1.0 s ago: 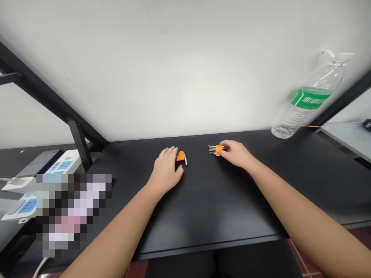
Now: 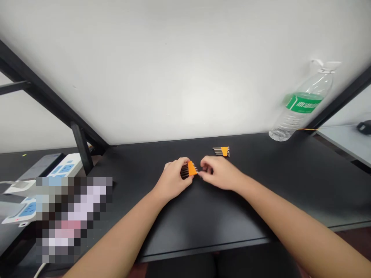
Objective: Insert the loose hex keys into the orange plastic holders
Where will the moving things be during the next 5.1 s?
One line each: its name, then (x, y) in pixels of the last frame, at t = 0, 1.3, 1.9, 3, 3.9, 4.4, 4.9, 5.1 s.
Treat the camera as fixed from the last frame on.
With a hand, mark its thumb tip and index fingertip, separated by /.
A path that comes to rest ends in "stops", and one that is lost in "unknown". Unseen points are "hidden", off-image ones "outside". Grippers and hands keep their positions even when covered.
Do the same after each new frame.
largest silver hex key: (194, 175) (205, 176) stops
left hand: (191, 175)/(191, 164) (186, 171)/(188, 163) (189, 172)/(190, 162) (188, 172)/(190, 161) (195, 177)/(198, 168) (190, 173)/(191, 162) (197, 176)/(199, 164) (197, 177)/(200, 167)
right hand: (202, 171)/(203, 169) (221, 161)/(220, 162) (207, 174)/(210, 174) (215, 166)/(212, 166) (202, 169)/(199, 168) (214, 177)/(213, 174) (204, 169)/(202, 170) (203, 169)/(202, 171)

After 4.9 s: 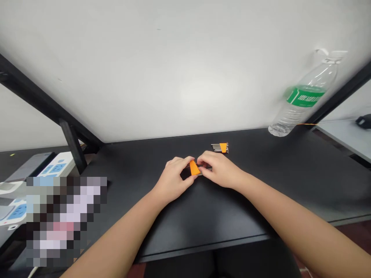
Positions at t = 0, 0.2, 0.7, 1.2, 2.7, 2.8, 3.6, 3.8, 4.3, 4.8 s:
orange hex key holder: (194, 168) (195, 170) (189, 167) (193, 169) (197, 172) (195, 171) (189, 165) (186, 164) stops
largest silver hex key: (202, 177) (202, 177) (202, 177) (202, 177) (202, 177) (202, 177) (202, 177) (202, 177) (203, 178) (201, 162)
left hand: (195, 175)/(197, 163) (195, 176)/(198, 166) (189, 172)/(190, 159) (194, 175)/(195, 162) (197, 178)/(200, 166) (195, 176)/(198, 164) (190, 170)/(190, 156) (187, 170)/(189, 156) (185, 167)/(183, 155) (187, 168)/(182, 155)
right hand: (202, 168)/(200, 169) (202, 168)/(200, 169) (211, 177)/(214, 170) (204, 169)/(204, 167) (202, 166)/(200, 169) (206, 166)/(202, 166) (210, 177)/(209, 175) (210, 173)/(210, 172) (210, 173)/(208, 176) (211, 160)/(208, 166)

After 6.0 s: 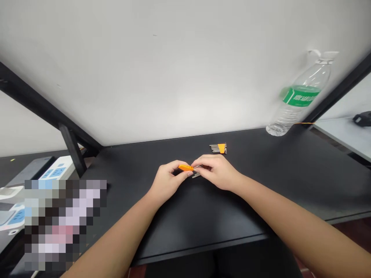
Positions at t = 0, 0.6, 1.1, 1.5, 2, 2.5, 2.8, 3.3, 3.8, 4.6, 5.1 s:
orange hex key holder: (185, 168) (187, 167) (185, 166) (184, 167) (187, 167) (187, 169) (185, 168) (189, 172) (186, 169) (186, 170) (191, 174)
largest silver hex key: (194, 170) (188, 174) (185, 171) (185, 172) (187, 173) (189, 175) (186, 173) (189, 178) (187, 175) (186, 175) (190, 181)
large silver hex key: hidden hidden (203, 172) (203, 166) (197, 167) (196, 169) (195, 166) (193, 174) hidden hidden hidden
medium silver hex key: hidden hidden hidden hidden hidden hidden hidden hidden (203, 173) (196, 168) (195, 175)
left hand: (191, 171)/(189, 168) (190, 172)/(188, 156) (188, 171)/(187, 157) (188, 172)/(186, 158) (190, 173)/(189, 159) (191, 175)/(190, 162) (189, 173)/(187, 160) (194, 178)/(192, 165) (189, 175)/(190, 163) (189, 174)/(189, 163) (194, 180)/(195, 170)
right hand: (198, 168)/(191, 170) (192, 172)/(195, 172) (208, 175)/(209, 179) (211, 166)/(210, 169) (204, 165)/(204, 170) (200, 168)/(196, 173) (202, 165)/(199, 164) (198, 172)/(197, 180) (211, 170)/(212, 174) (206, 169)/(207, 173) (204, 174)/(200, 180)

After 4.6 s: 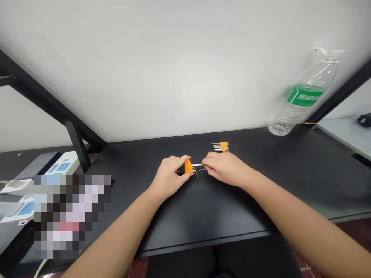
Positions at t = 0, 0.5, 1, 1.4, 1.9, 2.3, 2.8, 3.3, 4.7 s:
orange hex key holder: (188, 167) (193, 171) (190, 169) (190, 169) (191, 171) (192, 172) (191, 170) (195, 175) (192, 173)
left hand: (191, 171)/(191, 160) (195, 177)/(197, 167) (193, 174)/(193, 162) (193, 174)/(193, 163) (194, 176)/(195, 165) (195, 177)/(197, 166) (195, 176)/(196, 166) (196, 180)/(199, 169) (193, 177)/(195, 166)
right hand: (208, 166)/(209, 170) (206, 171)/(201, 177) (213, 169)/(213, 173) (211, 168)/(210, 170) (208, 169)/(204, 173) (206, 170)/(200, 175) (203, 170)/(201, 169) (202, 172)/(201, 177) (207, 169)/(204, 173)

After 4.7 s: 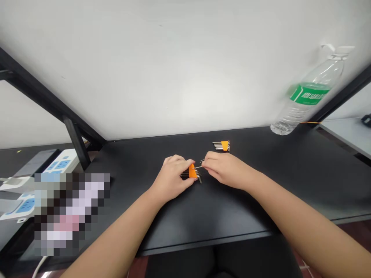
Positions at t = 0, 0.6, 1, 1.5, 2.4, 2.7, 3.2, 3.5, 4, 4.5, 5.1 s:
orange hex key holder: (192, 171) (194, 173) (197, 176) (192, 171) (193, 170) (193, 171) (194, 173) (196, 173) (193, 172) (197, 177) (193, 168)
small silver hex key: hidden hidden hidden (205, 161) (199, 164) (199, 164) (199, 166) (199, 166) (198, 164) (198, 171) hidden
left hand: (194, 176)/(196, 165) (195, 178)/(198, 166) (198, 179)/(201, 169) (194, 175)/(195, 163) (196, 175)/(196, 162) (195, 176)/(196, 163) (196, 178)/(198, 164) (197, 179)/(200, 166) (196, 176)/(196, 162) (197, 178)/(203, 168) (194, 173)/(197, 157)
right hand: (208, 167)/(205, 172) (207, 169)/(202, 175) (198, 173)/(203, 171) (212, 159)/(209, 161) (208, 165)/(207, 168) (208, 165)/(207, 168) (210, 166)/(210, 171) (202, 170)/(200, 174) (199, 164)/(204, 165) (194, 170)/(202, 171) (217, 160)/(215, 162)

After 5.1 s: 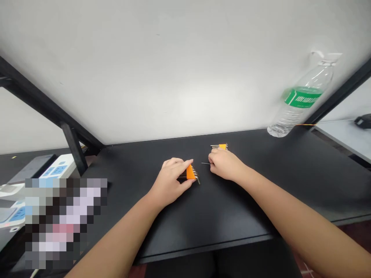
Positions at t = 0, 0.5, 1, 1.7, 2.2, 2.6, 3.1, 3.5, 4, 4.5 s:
orange holder with hex key set: (222, 147) (222, 147) (222, 147) (222, 147) (222, 147) (222, 147) (218, 147) (219, 153) (202, 174) (200, 164)
thin silver hex key: (206, 164) (206, 167) (196, 166) (195, 167) (197, 167) (196, 170) hidden hidden hidden hidden
left hand: (192, 177)/(195, 161) (191, 177)/(191, 165) (192, 178)/(191, 165) (192, 179)/(190, 165) (192, 181)/(193, 167) (194, 182)/(195, 169) (188, 175)/(191, 161) (186, 172)/(191, 162) (193, 183)/(200, 160) (200, 171)/(202, 159)
right hand: (214, 163)/(213, 166) (214, 168)/(213, 170) (208, 169)/(207, 172) (205, 168)/(203, 172) (205, 170)/(203, 173) (201, 170)/(200, 176) (215, 150)/(215, 153) (217, 159)/(216, 151) (201, 176)/(197, 165) (201, 169)/(200, 157)

